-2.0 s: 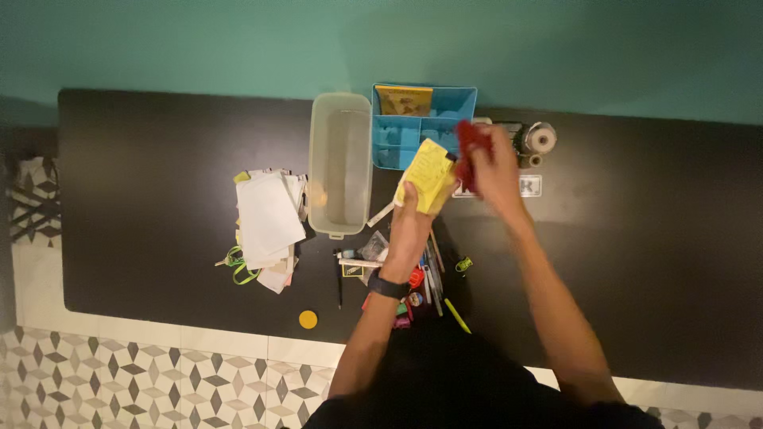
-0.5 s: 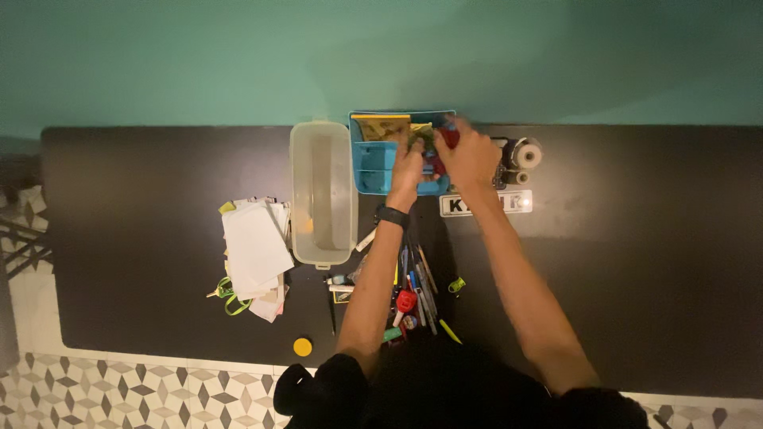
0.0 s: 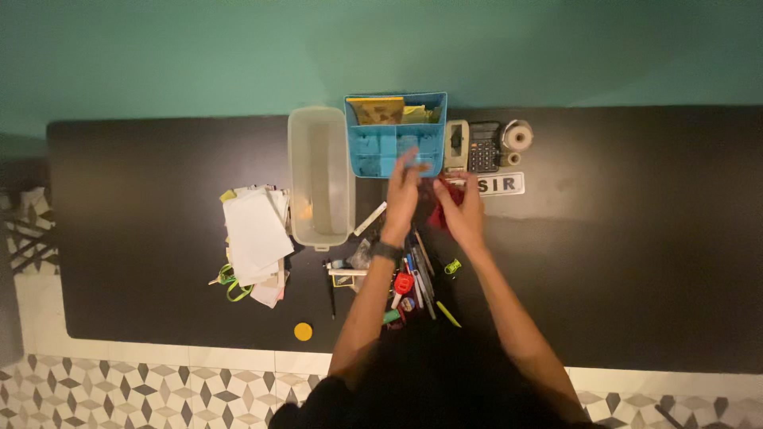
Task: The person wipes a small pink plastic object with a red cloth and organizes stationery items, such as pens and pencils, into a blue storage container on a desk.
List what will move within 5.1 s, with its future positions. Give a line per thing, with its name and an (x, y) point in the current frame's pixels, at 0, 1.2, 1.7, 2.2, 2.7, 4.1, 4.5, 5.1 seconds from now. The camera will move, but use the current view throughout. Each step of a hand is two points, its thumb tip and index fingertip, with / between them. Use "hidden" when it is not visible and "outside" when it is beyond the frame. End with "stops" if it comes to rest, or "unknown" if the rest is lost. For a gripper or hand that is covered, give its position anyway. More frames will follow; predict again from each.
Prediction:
red cloth: (447, 203) (464, 266) (479, 310) (495, 359) (517, 388) (526, 402) (536, 394) (530, 403)
yellow-green binder clip: (453, 267) (460, 274) (458, 311) (474, 341) (503, 394) (519, 415) (528, 421) (524, 427)
left hand: (415, 166)/(416, 149) (430, 307)/(427, 295) (446, 306)/(446, 289) (465, 325)/(480, 302) (477, 351)/(496, 320) (493, 367)/(506, 330) (505, 377)/(515, 337) (496, 374)/(509, 341)
right hand: (439, 183)/(453, 174) (464, 274)/(466, 257) (463, 308)/(461, 296) (494, 354)/(498, 336) (499, 379)/(502, 370) (505, 393)/(512, 386) (519, 381)/(529, 378) (508, 393)/(516, 388)

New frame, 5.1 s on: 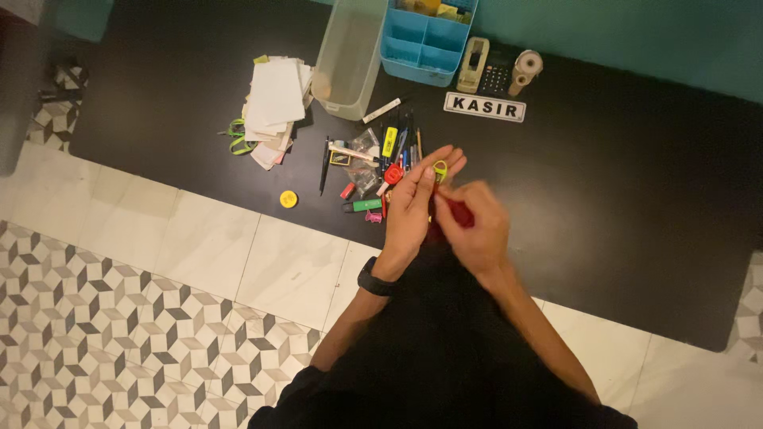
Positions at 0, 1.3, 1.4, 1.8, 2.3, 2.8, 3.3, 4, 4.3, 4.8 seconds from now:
red cloth: (455, 212) (453, 209) (456, 201) (451, 207) (456, 205) (467, 196) (463, 193) (461, 203) stops
left hand: (430, 166)/(450, 148) (421, 162)/(435, 156) (422, 161)/(440, 155) (432, 167)/(456, 153) (415, 162)/(453, 153) (425, 164)/(454, 152) (426, 171)/(452, 163) (429, 172)/(447, 145) (433, 181)/(449, 150) (434, 177)/(449, 148)
right hand: (438, 197)/(446, 189) (435, 196)/(445, 187) (442, 185)/(452, 177) (432, 196)/(441, 185) (438, 190)/(444, 177) (451, 181)/(459, 169) (443, 180)/(449, 169) (441, 190)/(445, 174) (448, 185)/(454, 173) (442, 186)/(451, 175)

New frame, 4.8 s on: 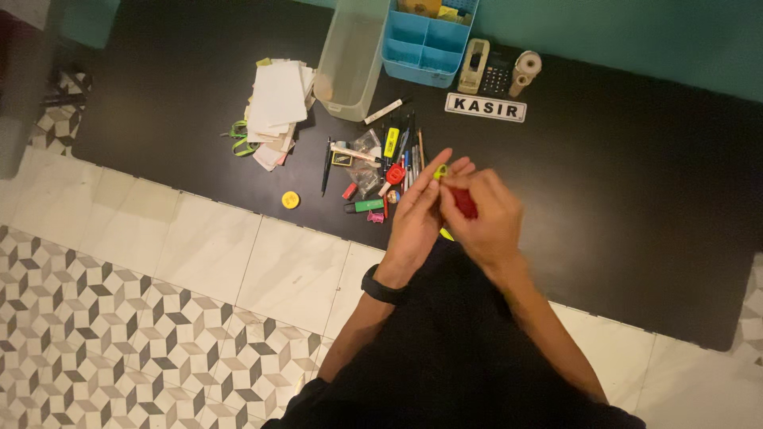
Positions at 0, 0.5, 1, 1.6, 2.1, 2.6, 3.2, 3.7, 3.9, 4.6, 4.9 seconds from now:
red cloth: (463, 201) (452, 210) (452, 203) (451, 204) (435, 213) (423, 200) (404, 186) (402, 172) (404, 152) (403, 145) (402, 142)
yellow-green binder clip: (440, 174) (438, 178) (429, 191) (431, 176) (414, 173) (401, 171) (387, 160) (382, 149) (385, 141) (382, 122) (381, 119)
left hand: (435, 181)/(449, 152) (426, 183)/(446, 158) (423, 191)/(441, 167) (422, 185)/(438, 162) (405, 176)/(420, 165) (386, 171)/(405, 165) (371, 157)/(391, 151) (374, 146)/(393, 139) (378, 141)/(391, 130) (377, 126)/(385, 118) (375, 124)/(381, 118)
right hand: (443, 189)/(452, 178) (433, 198)/(442, 187) (437, 187)/(445, 179) (433, 188)/(440, 181) (417, 200)/(425, 192) (409, 182)/(417, 175) (390, 167)/(399, 164) (388, 152)/(393, 145) (392, 139)/(396, 128) (390, 129)/(396, 119) (389, 126)/(394, 117)

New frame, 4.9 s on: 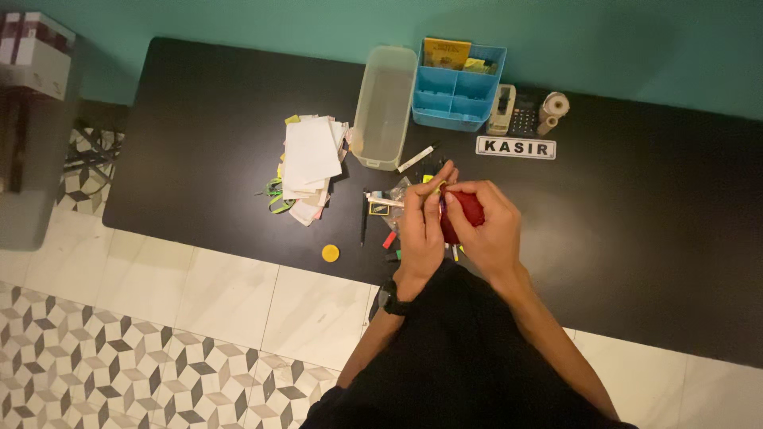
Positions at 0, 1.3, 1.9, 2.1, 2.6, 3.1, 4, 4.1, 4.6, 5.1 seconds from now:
red cloth: (465, 211) (483, 219) (489, 222) (489, 222) (488, 226) (487, 208) (481, 205) (473, 224) (466, 231) (469, 233)
yellow-green binder clip: (441, 188) (449, 205) (459, 198) (465, 194) (463, 197) (460, 197) (455, 189) (450, 187) (452, 190) (462, 205)
left hand: (434, 193)/(439, 185) (454, 206)/(462, 194) (453, 206)/(471, 193) (456, 203)/(469, 192) (455, 206)/(474, 193) (454, 201)/(467, 186) (449, 194)/(468, 174) (440, 191)/(460, 170) (439, 192)/(460, 172) (445, 196)/(464, 172)
right hand: (450, 196)/(455, 186) (466, 205)/(471, 196) (472, 207)/(476, 196) (470, 208)/(476, 198) (469, 212)/(477, 202) (474, 191)/(480, 185) (468, 190)/(474, 182) (452, 210)/(460, 201) (451, 218)/(457, 207) (452, 220)/(460, 211)

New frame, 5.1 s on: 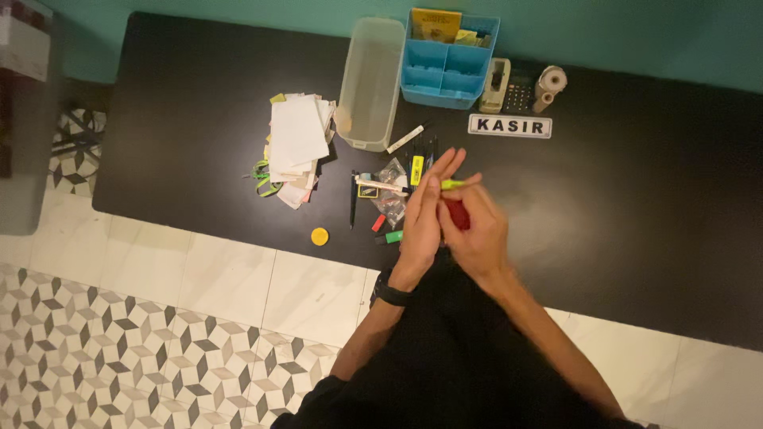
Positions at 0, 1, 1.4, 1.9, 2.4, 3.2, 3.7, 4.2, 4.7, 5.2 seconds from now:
red cloth: (457, 214) (503, 213) (520, 218) (546, 206) (557, 214) (561, 216) (547, 215) (531, 223) (485, 212) (425, 195)
yellow-green binder clip: (451, 185) (475, 186) (492, 194) (516, 198) (525, 199) (534, 198) (525, 193) (527, 191) (481, 181) (412, 182)
left hand: (431, 175)/(454, 149) (472, 197)/(479, 173) (487, 206)/(495, 187) (509, 207)/(517, 187) (520, 207)/(523, 186) (530, 205)/(538, 181) (520, 203)/(526, 177) (559, 305)/(545, 229) (337, 422)/(391, 330) (386, 182)/(404, 156)
right hand: (439, 201)/(447, 191) (483, 201)/(493, 192) (502, 202)/(513, 195) (535, 187)/(543, 182) (545, 199)/(549, 188) (548, 202)/(555, 193) (534, 206)/(543, 196) (525, 199)/(524, 189) (479, 188)/(484, 177) (407, 194)/(422, 168)

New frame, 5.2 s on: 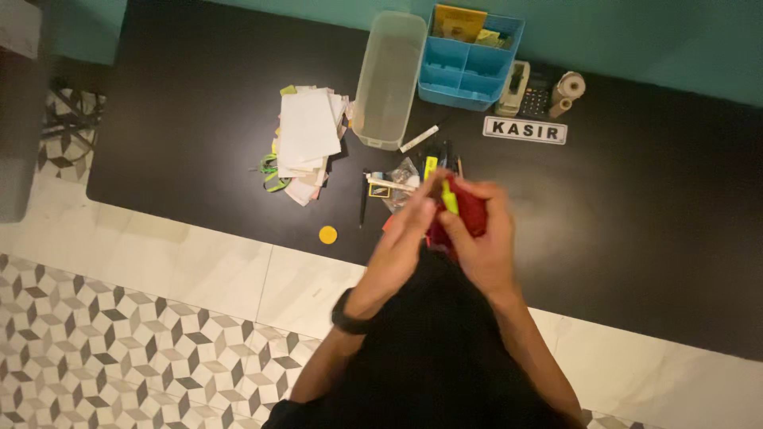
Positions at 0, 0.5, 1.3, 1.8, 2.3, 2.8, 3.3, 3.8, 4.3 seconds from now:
red cloth: (463, 212) (443, 207) (430, 209) (437, 222) (446, 212) (445, 208) (440, 227) (439, 227) (452, 219)
yellow-green binder clip: (449, 198) (435, 191) (419, 200) (430, 187) (427, 199) (425, 195) (430, 185) (435, 182) hidden
left hand: (430, 201)/(442, 171) (429, 189)/(437, 207) (412, 172)/(448, 158) (425, 166)/(468, 157) (425, 168)/(471, 153) (422, 162)/(469, 148) (423, 159)/(456, 140) (422, 163)/(453, 143) (434, 168)/(461, 144)
right hand: (443, 210)/(460, 184) (429, 197)/(438, 177) (423, 213)/(427, 183) (431, 216)/(433, 195) (438, 196)/(444, 183) (434, 193)/(444, 185) (429, 210)/(435, 201) (426, 207)/(434, 197) (441, 200)/(448, 189)

